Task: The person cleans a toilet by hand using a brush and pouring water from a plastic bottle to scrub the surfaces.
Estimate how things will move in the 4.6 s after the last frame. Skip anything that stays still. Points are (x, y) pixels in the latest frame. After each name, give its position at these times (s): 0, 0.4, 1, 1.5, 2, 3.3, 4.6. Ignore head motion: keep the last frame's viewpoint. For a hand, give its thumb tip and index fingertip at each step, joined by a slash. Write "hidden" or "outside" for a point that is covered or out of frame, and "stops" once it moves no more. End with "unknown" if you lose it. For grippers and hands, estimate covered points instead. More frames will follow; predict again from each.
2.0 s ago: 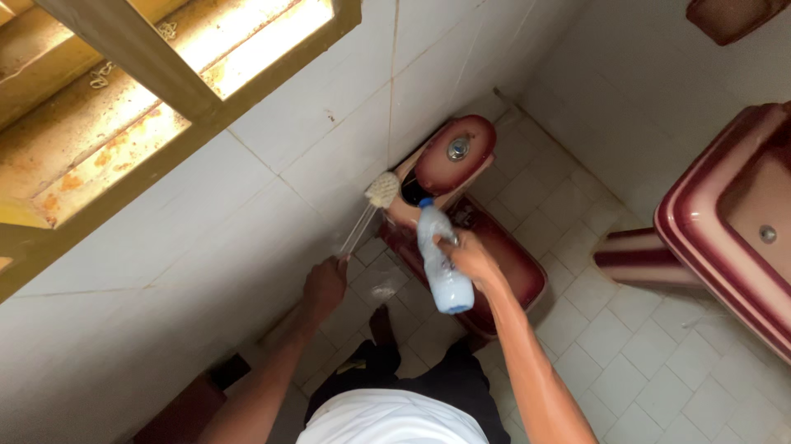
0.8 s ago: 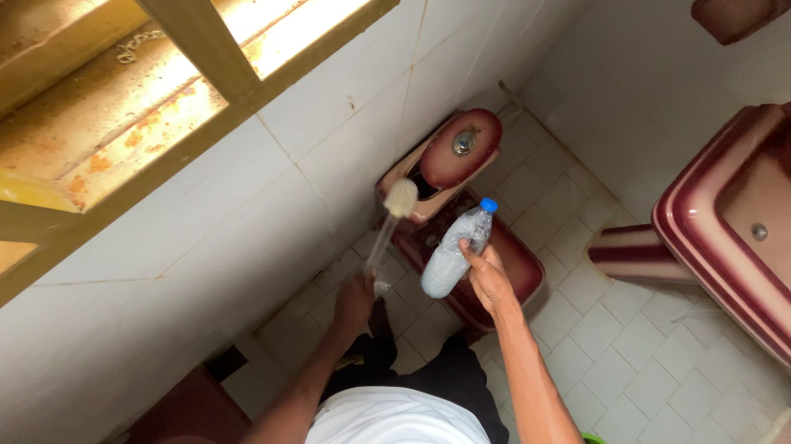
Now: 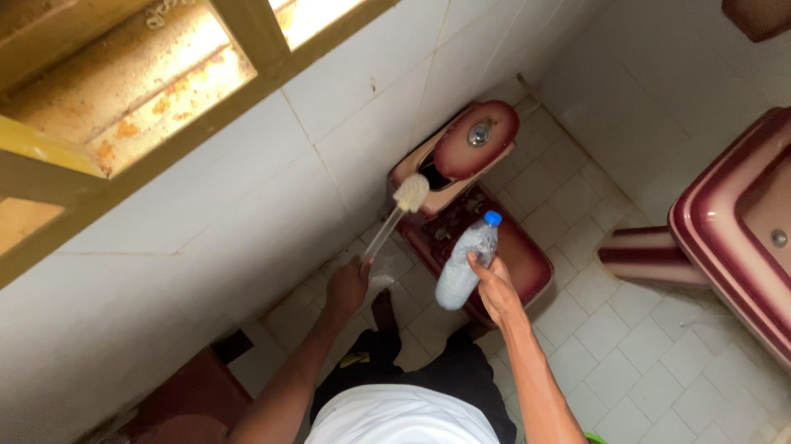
white toilet brush: (389, 226) (388, 223) (384, 230) (380, 223) (395, 236) (394, 241) (399, 251)
plastic bottle with blue cap: (467, 263) (461, 244) (467, 239) (469, 245) (471, 247) (474, 259) (484, 261)
left hand: (371, 263)/(363, 271) (372, 260)/(365, 269) (370, 263)/(364, 274) (366, 259)/(361, 264) (377, 267)/(368, 274) (375, 272)/(368, 276) (373, 283)/(367, 282)
right hand: (469, 254)/(467, 245) (458, 243)/(463, 232) (463, 241)/(473, 217) (466, 247)/(481, 223) (467, 247)/(475, 228) (473, 257)/(480, 243) (483, 258)/(486, 246)

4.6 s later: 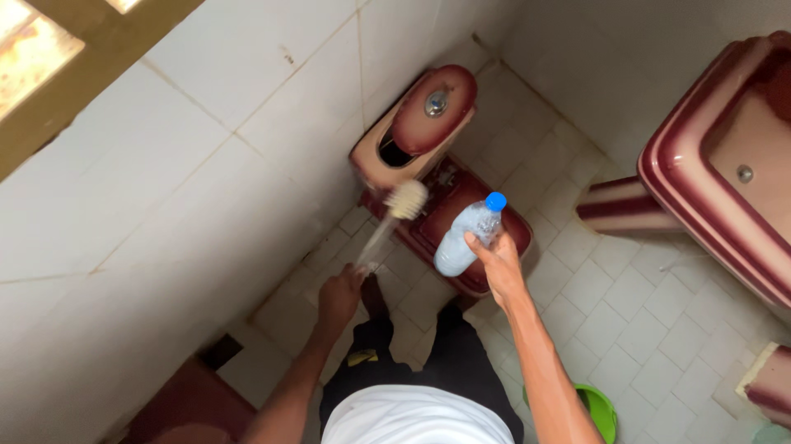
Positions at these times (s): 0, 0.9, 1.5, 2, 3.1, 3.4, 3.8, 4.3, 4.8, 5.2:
white toilet brush: (382, 234) (402, 220) (422, 166) (407, 199) (419, 191) (430, 184) (427, 168) (467, 156) (474, 168) (408, 193)
plastic bottle with blue cap: (468, 237) (522, 199) (501, 77) (488, 86) (502, 145) (536, 144) (604, 133) (623, 132) (616, 144) (610, 172)
oval toilet tank lid: (434, 109) (434, 109) (442, 99) (436, 102) (418, 112) stops
left hand: (359, 271)/(353, 270) (417, 255)/(420, 266) (442, 200)/(438, 212) (433, 229)/(429, 236) (440, 229)/(441, 235) (455, 210)/(456, 218) (451, 188)/(449, 198) (494, 179)/(490, 190) (493, 202)/(487, 211) (399, 220)/(383, 224)
right hand: (466, 234)/(468, 220) (523, 199)/(516, 181) (486, 63)/(487, 57) (468, 67)/(472, 64) (490, 146)/(496, 107) (526, 151)/(525, 117) (596, 138)/(591, 113) (615, 134)/(610, 112) (608, 145)/(604, 122) (602, 170)/(603, 148)

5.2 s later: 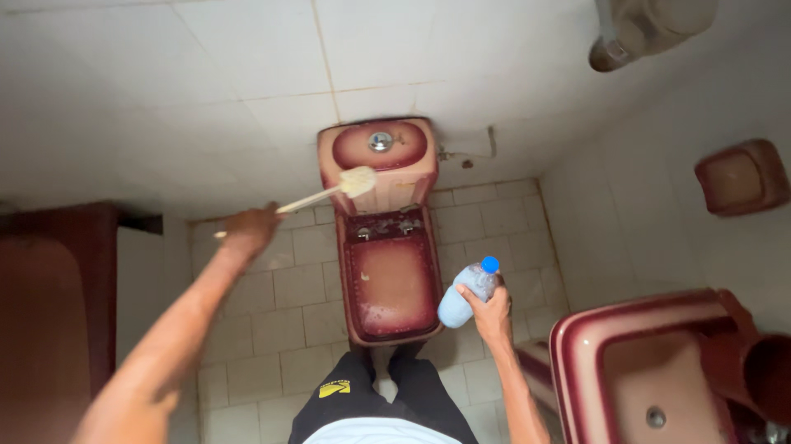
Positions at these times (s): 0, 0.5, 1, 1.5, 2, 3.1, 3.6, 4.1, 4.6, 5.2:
white toilet brush: (311, 200) (342, 186) (386, 183) (436, 176) (468, 194) (494, 194) (479, 177) (492, 179) (486, 188) (496, 205)
plastic bottle with blue cap: (467, 294) (453, 302) (469, 275) (533, 213) (555, 197) (559, 185) (545, 188) (559, 152) (554, 148) (565, 149)
left hand: (284, 214)/(273, 210) (312, 197)/(300, 189) (358, 202)/(346, 198) (418, 193)/(406, 196) (477, 223)/(476, 237) (510, 222)/(508, 234) (498, 210)/(492, 217) (512, 209)/(506, 220) (514, 218)/(505, 228) (510, 228)/(505, 241)
right hand: (458, 286)/(479, 271) (445, 293)/(469, 283) (462, 266)/(481, 252) (519, 206)/(524, 188) (535, 182)/(529, 170) (532, 168)/(536, 186) (522, 176)/(533, 181) (556, 156)/(541, 137) (553, 153)/(537, 126) (560, 153)/(547, 134)

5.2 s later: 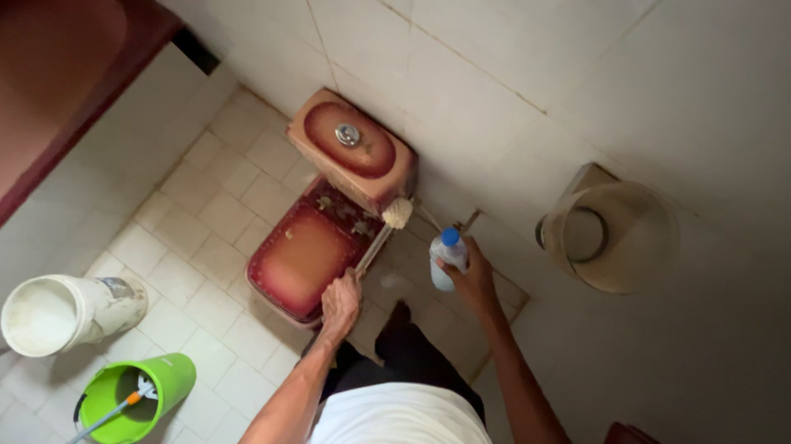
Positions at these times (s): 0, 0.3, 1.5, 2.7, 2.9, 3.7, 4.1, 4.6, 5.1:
white toilet brush: (376, 245) (379, 237) (347, 240) (229, 130) (224, 122) (225, 70) (231, 71) (246, 100) (200, 68)
plastic bottle with blue cap: (447, 259) (442, 267) (428, 277) (274, 207) (226, 192) (151, 121) (151, 117) (107, 88) (124, 85)
left hand: (360, 270)/(351, 276) (359, 272)/(354, 275) (328, 259)/(316, 266) (223, 161)/(234, 173) (211, 151)/(221, 165) (199, 91)/(204, 102) (197, 82)/(196, 94) (234, 118)/(220, 126) (189, 79)/(173, 95)
right hand: (437, 256)/(452, 234) (433, 267)/(449, 247) (420, 277)/(439, 256) (264, 205)/(288, 192) (216, 185)/(245, 175) (145, 100)/(172, 107) (160, 92)/(176, 109) (118, 60)/(130, 81) (146, 61)/(137, 75)

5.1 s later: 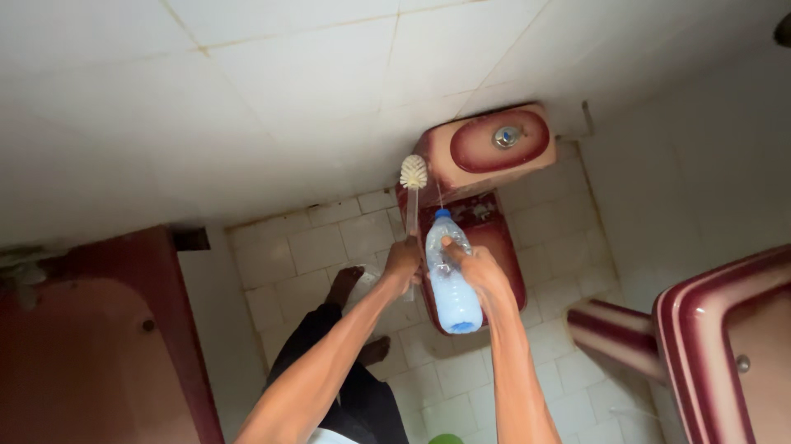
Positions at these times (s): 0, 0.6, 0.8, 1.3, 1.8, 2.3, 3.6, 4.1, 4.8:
white toilet brush: (412, 213) (421, 207) (426, 203) (426, 187) (426, 195) (432, 204) (417, 242) (422, 218) (398, 186)
plastic bottle with blue cap: (452, 274) (462, 289) (467, 284) (494, 298) (498, 295) (494, 267) (501, 267) (506, 267) (514, 271)
left hand: (413, 231)/(424, 254) (433, 236)/(441, 251) (443, 236)/(447, 251) (433, 228)/(440, 242) (431, 225)/(437, 237) (437, 236)/(443, 248) (424, 273)/(426, 283) (417, 257)/(417, 258) (390, 217)/(382, 229)
right hand: (443, 238)/(436, 260) (448, 257)/(449, 278) (458, 252)/(457, 271) (484, 267)/(482, 283) (489, 262)/(482, 278) (489, 260)/(499, 252) (500, 250)/(503, 243) (506, 250)/(510, 240) (513, 252)/(512, 243)

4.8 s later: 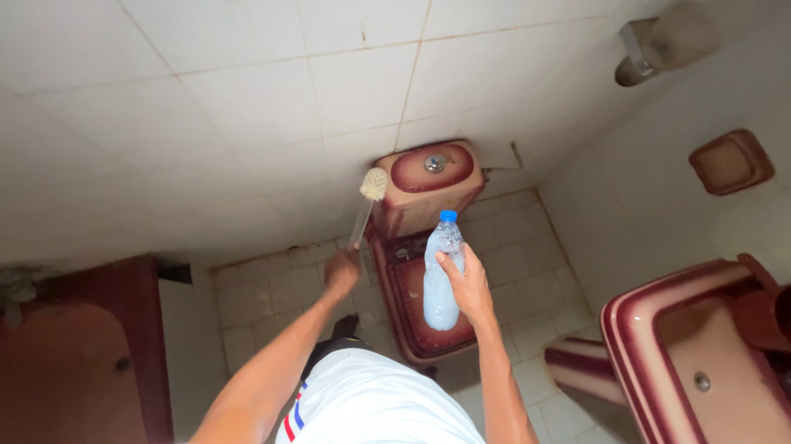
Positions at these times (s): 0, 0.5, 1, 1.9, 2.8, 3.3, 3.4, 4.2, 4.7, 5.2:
white toilet brush: (362, 220) (353, 190) (352, 191) (389, 176) (373, 192) (375, 206) (383, 190) (358, 226) (373, 246) (369, 243)
plastic bottle with blue cap: (444, 273) (434, 266) (418, 260) (432, 275) (416, 245) (418, 245) (421, 247) (464, 273) (442, 270) (411, 253)
left hand: (355, 247)/(351, 260) (335, 208)/(327, 217) (334, 214)/(327, 224) (367, 208)/(360, 208) (363, 216)/(354, 229) (365, 229)/(358, 241) (373, 220)/(366, 229) (356, 253)/(357, 271) (380, 265)/(391, 276) (379, 255)/(390, 267)
right hand: (438, 254)/(442, 249) (434, 246)/(439, 242) (420, 241)/(431, 235) (434, 255)/(437, 256) (412, 218)/(410, 230) (411, 222)/(416, 232) (415, 228)/(419, 227) (460, 268)/(470, 259) (440, 267)/(448, 257) (406, 239)/(415, 233)

